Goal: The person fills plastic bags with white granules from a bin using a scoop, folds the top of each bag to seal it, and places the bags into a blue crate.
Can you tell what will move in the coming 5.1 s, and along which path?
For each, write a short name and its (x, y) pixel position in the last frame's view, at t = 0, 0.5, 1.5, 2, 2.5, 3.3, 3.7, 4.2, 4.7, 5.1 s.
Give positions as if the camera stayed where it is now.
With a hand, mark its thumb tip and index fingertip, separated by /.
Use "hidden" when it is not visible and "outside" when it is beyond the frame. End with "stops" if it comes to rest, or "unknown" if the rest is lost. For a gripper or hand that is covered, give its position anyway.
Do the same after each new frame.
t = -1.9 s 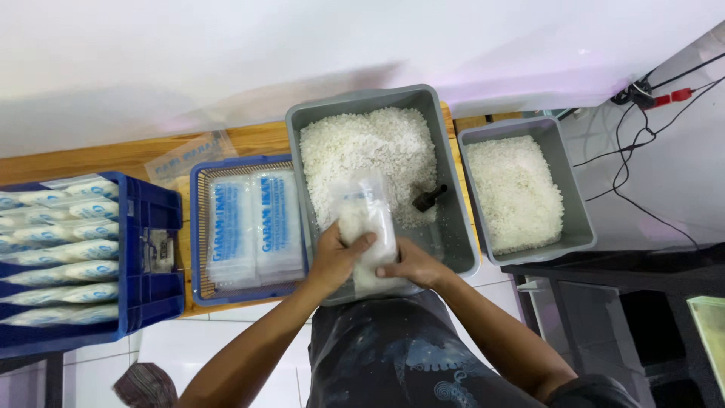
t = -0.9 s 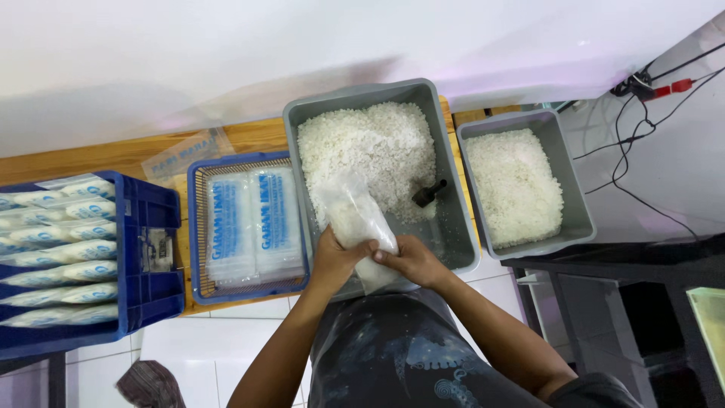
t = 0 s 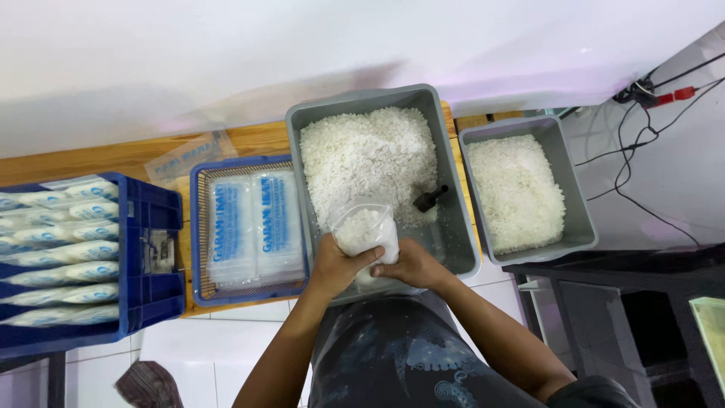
filled plastic bag with blue print: (365, 236) (366, 241) (338, 203) (350, 204) (388, 216) (378, 235) (379, 232) (368, 218) stops
left hand: (379, 253)/(370, 231) (376, 251)/(370, 250) (351, 195)/(338, 200) (364, 202)/(354, 194) (394, 236)/(366, 186) (383, 240)/(377, 218) (367, 228)/(364, 215) (380, 247)/(370, 216) (376, 250)/(360, 210) (374, 244)/(366, 219)
right hand: (370, 270)/(369, 256) (371, 271)/(368, 253) (352, 260)/(352, 250) (352, 259)/(369, 201) (400, 253)/(388, 229) (391, 226)/(392, 223) (391, 257)/(392, 192) (369, 259)/(363, 243) (368, 266)/(370, 250) (367, 249)/(374, 252)

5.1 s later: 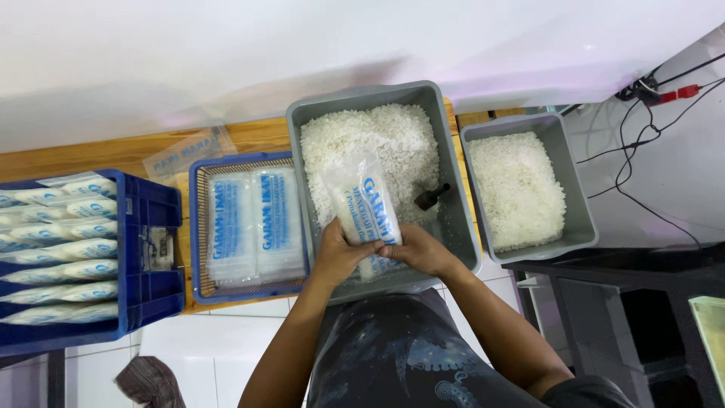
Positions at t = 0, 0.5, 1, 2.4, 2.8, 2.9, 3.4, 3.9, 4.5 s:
filled plastic bag with blue print: (365, 213) (379, 218) (384, 237) (376, 245) (377, 243) (373, 247) (386, 237) (379, 245) (369, 248)
left hand: (375, 244)/(367, 218) (382, 246)/(375, 227) (387, 247)/(388, 226) (387, 255)/(386, 232) (382, 254)/(381, 230) (384, 255)/(386, 230) (374, 235)/(374, 235) (359, 246)/(363, 251) (351, 247)/(353, 259)
right hand: (368, 249)/(376, 251) (384, 252)/(382, 202) (383, 251)/(372, 219) (396, 229)/(394, 232) (395, 239)/(396, 223) (392, 237)/(399, 235) (394, 235)/(405, 233) (390, 242)/(397, 239) (374, 242)/(385, 246)

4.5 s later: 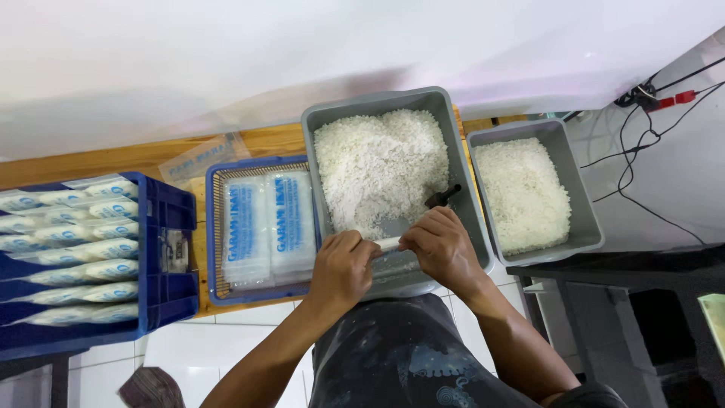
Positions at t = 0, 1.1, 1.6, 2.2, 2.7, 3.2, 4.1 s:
filled plastic bag with blue print: (387, 246) (396, 254) (299, 268) (77, 325) (8, 314) outside (8, 266)
left hand: (370, 245)/(372, 257) (375, 253)/(391, 250) (275, 265)/(299, 273) (96, 304)/(92, 315) (59, 306)/(52, 295) (4, 330)/(3, 285) (75, 268)/(67, 254)
right hand: (393, 240)/(404, 244) (398, 249)/(401, 250) (324, 260)/(325, 262) (129, 306)/(129, 313) (56, 299)/(52, 311) outside outside

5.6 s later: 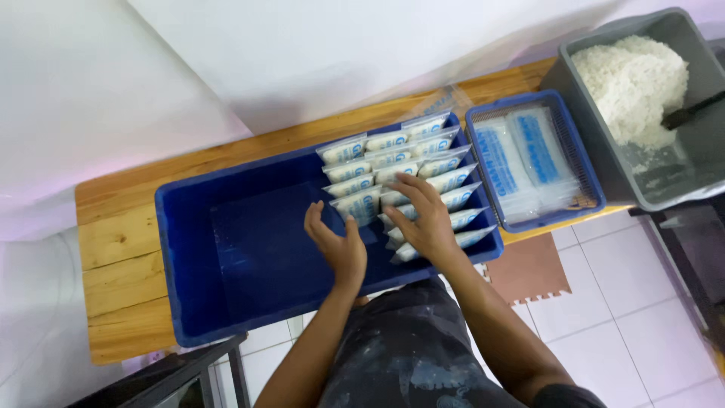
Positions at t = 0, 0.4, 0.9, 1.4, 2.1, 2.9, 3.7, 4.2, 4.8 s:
clear plastic bag with blue print: hidden hidden hidden hidden (533, 159) (650, 153) outside (686, 128) (680, 130)
small dark scoop: (685, 114) (685, 114) (685, 114) (685, 114) (685, 114) (685, 114) (685, 114) (684, 126) (592, 181)
left hand: (346, 220)/(318, 203) (444, 204)/(431, 186) (580, 229)/(576, 219) (530, 174)/(535, 163) (534, 201)/(524, 178) (684, 178)/(668, 126) outside (704, 129)/(672, 100) (697, 127)/(660, 103)
right hand: (385, 208)/(390, 184) (458, 254)/(429, 203) (533, 194)/(506, 187) (504, 187)/(509, 174) (552, 193)/(550, 193) (652, 162)/(652, 147) outside (707, 123)/(705, 125) (617, 182)/(617, 182)

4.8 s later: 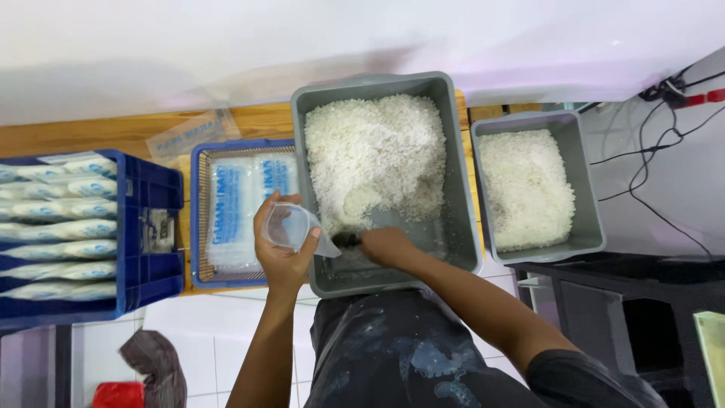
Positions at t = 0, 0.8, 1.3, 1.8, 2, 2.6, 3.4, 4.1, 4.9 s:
clear plastic bag with blue print: (292, 228) (319, 244) (341, 241) (361, 237) (357, 237) (341, 241) (363, 232) (352, 240) (357, 241)
small dark scoop: (348, 240) (386, 209) (399, 199) (375, 227) (373, 231) (418, 210) (417, 206) (420, 205) (418, 199)
left hand: (322, 227)/(274, 193) (351, 252)/(315, 217) (370, 250)/(341, 221) (384, 246)/(361, 211) (380, 244)/(358, 210) (369, 245)/(341, 222) (384, 242)/(361, 212) (374, 243)/(348, 218) (377, 246)/(354, 220)
right hand: (365, 247)/(372, 247) (402, 216)/(409, 213) (416, 209)/(422, 197) (397, 232)/(397, 222) (394, 237)/(399, 228) (433, 225)/(436, 227) (450, 210)/(450, 192) (448, 217)/(453, 214) (441, 210)/(444, 201)

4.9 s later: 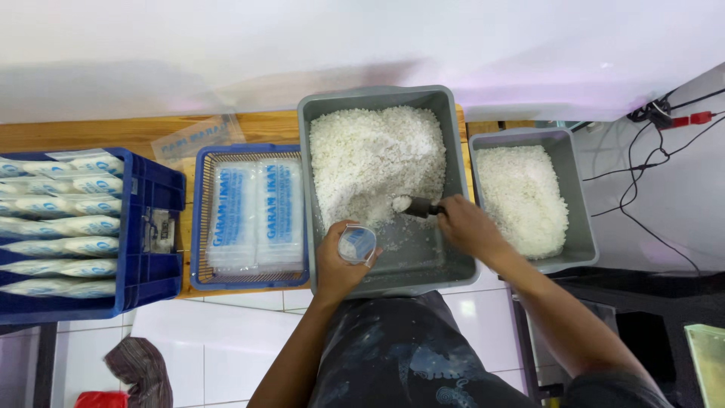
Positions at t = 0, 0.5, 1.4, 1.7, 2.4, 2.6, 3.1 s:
small dark scoop: (417, 206) (379, 234) (382, 212) (404, 213) (383, 234) (424, 207) (423, 208)
right hand: (438, 217)/(442, 210) (407, 241)/(405, 232) (393, 223)/(400, 221) (425, 224)/(428, 217) (414, 248)/(420, 238) (441, 228)/(455, 226) (435, 224)/(440, 218)

